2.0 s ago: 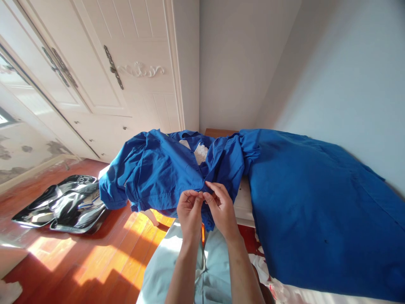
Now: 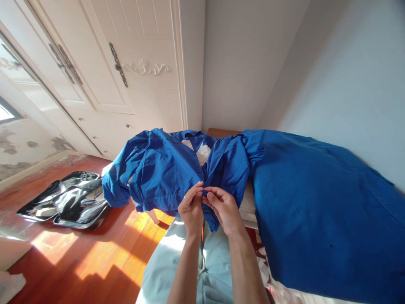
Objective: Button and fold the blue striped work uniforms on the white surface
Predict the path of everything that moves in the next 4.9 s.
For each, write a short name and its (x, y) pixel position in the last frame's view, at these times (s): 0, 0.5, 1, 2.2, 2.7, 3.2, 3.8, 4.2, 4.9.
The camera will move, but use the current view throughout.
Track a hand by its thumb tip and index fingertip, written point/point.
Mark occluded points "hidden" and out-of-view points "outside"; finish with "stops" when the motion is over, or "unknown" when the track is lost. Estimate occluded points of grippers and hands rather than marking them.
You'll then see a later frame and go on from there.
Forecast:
left hand: (200, 191)/(203, 189) (203, 192)/(204, 187) (202, 190)/(205, 189) (201, 191)/(206, 191) (201, 190)/(206, 196) (198, 189)/(203, 193) (202, 192)/(205, 195) (205, 193)/(200, 192) (209, 198)/(208, 196)
right hand: (207, 193)/(205, 189) (208, 194)/(208, 190) (208, 192)/(209, 189) (211, 191)/(212, 185) (209, 189)/(214, 183) (205, 199)/(211, 188) (208, 197)/(211, 188) (211, 203)/(214, 191) (215, 190)/(218, 196)

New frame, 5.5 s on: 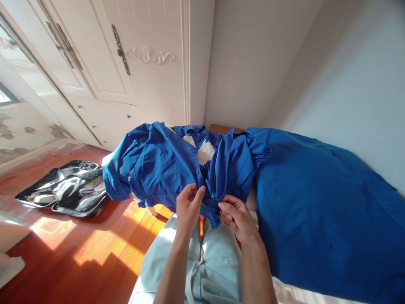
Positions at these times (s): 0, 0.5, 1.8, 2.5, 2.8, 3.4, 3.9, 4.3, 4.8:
left hand: (206, 187)/(202, 191) (206, 192)/(192, 203) (196, 187)/(188, 178) (201, 187)/(192, 182) (204, 188)/(196, 182) (203, 188)/(194, 179) (201, 187)/(191, 181) (201, 187)/(191, 181) (200, 187)/(194, 183)
right hand: (220, 202)/(222, 205) (215, 192)/(218, 201) (222, 191)/(226, 180) (213, 194)/(213, 175) (220, 193)/(221, 178) (210, 192)/(218, 177) (206, 196)/(215, 178) (209, 201)/(215, 178) (207, 188)/(213, 172)

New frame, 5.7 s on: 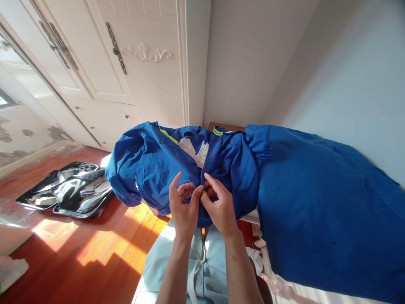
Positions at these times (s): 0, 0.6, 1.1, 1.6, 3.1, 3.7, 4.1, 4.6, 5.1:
left hand: (201, 187)/(182, 174) (200, 188)/(204, 183) (197, 186)/(196, 182) (198, 188)/(196, 182) (197, 187)/(197, 184) (197, 185)/(195, 183) (201, 187)/(197, 185) (194, 185)/(191, 184) (196, 186)/(193, 184)
right hand: (205, 190)/(202, 172) (206, 190)/(203, 172) (206, 187)/(203, 182) (207, 186)/(203, 185) (202, 195)/(200, 188) (206, 191)/(200, 189) (208, 191)/(204, 187) (202, 192)/(195, 185) (203, 193)/(196, 188)

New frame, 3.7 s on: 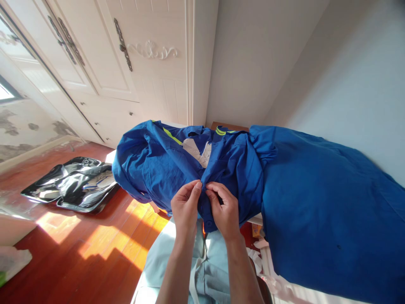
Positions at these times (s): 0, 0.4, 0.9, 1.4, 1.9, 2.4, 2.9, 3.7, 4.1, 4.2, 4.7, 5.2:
left hand: (201, 184)/(199, 181) (206, 186)/(202, 183) (199, 184)/(195, 182) (201, 184)/(197, 183) (201, 184)/(196, 183) (204, 184)/(204, 183) (207, 188)/(207, 186) (204, 186)/(206, 191) (201, 186)/(204, 195) (202, 186)/(205, 195) (205, 185)/(208, 194) (210, 190)/(209, 186)
right hand: (211, 190)/(205, 188) (212, 190)/(208, 186) (207, 191)/(200, 184) (207, 192)/(200, 186) (207, 193)/(198, 185) (210, 192)/(203, 190) (211, 190)/(205, 189) (213, 187)/(209, 196) (212, 190)/(206, 192) (213, 189)/(207, 193) (213, 186)/(211, 194) (216, 183)/(212, 189)

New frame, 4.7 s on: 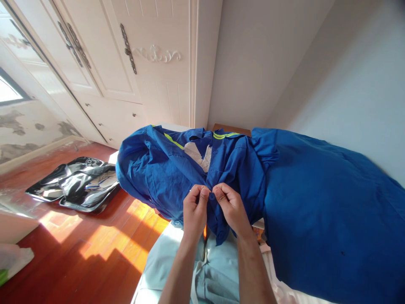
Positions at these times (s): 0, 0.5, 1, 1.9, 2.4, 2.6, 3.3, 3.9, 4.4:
left hand: (207, 187)/(210, 196) (212, 193)/(211, 189) (212, 196)/(213, 192) (216, 206)/(219, 200) (216, 202)/(215, 201) (216, 201)/(214, 200) (208, 198)/(211, 196) (200, 189)/(188, 182) (189, 186)/(182, 181)
right hand: (215, 188)/(213, 197) (218, 186)/(214, 191) (218, 186)/(214, 193) (223, 197)/(223, 191) (225, 203)/(223, 194) (224, 204)/(219, 198) (224, 207)/(220, 206) (216, 209)/(211, 196) (215, 220)/(211, 211)

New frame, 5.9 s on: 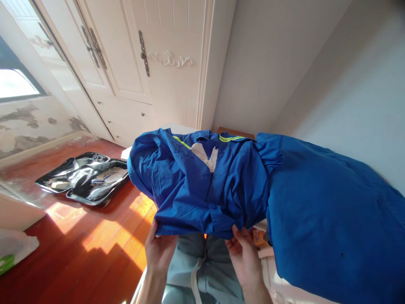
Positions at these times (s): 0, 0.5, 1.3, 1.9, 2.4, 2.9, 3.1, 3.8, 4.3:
blue work jacket with yellow stripes: (201, 182) (202, 183) (202, 184) (202, 183) (201, 181) (201, 179) (202, 177) stops
left hand: (160, 218)/(159, 215) (203, 241)/(204, 214) (194, 225)/(191, 216) (178, 209)/(175, 203) (204, 174)/(212, 170) (216, 161)/(209, 170) (220, 157)/(210, 165) (222, 155)/(212, 167) (225, 170)/(220, 170)
right hand: (235, 226)/(238, 221) (220, 240)/(220, 220) (215, 237)/(220, 216) (213, 273)/(212, 267) (226, 178)/(214, 169) (224, 174)/(218, 176) (224, 167)/(219, 171) (221, 166)/(219, 164) (216, 171)/(219, 167)

